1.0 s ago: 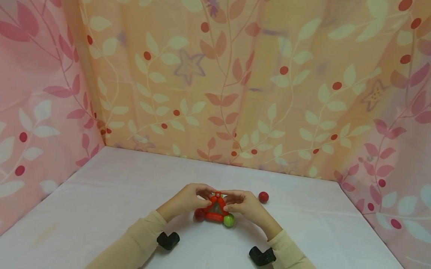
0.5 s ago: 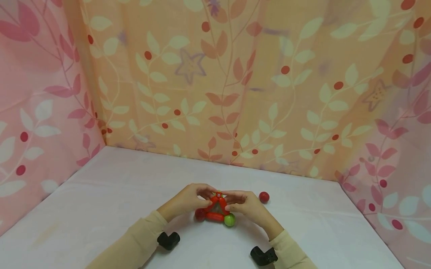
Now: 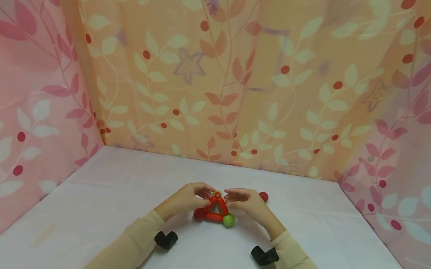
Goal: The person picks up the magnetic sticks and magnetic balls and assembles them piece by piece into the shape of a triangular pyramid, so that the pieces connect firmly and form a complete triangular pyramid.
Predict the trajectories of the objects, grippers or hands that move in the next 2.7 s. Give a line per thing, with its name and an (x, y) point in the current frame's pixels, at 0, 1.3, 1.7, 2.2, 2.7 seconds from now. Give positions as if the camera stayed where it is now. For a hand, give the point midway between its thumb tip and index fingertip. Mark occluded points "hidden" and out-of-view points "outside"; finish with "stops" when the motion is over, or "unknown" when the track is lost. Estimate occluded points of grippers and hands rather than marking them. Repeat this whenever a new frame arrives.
red magnetic ball: (263, 197) (263, 197) (263, 198) (261, 198) (237, 192)
left hand: (211, 199) (198, 211) (198, 213) stops
right hand: (226, 199) (268, 190) (265, 195) (259, 196) (237, 188)

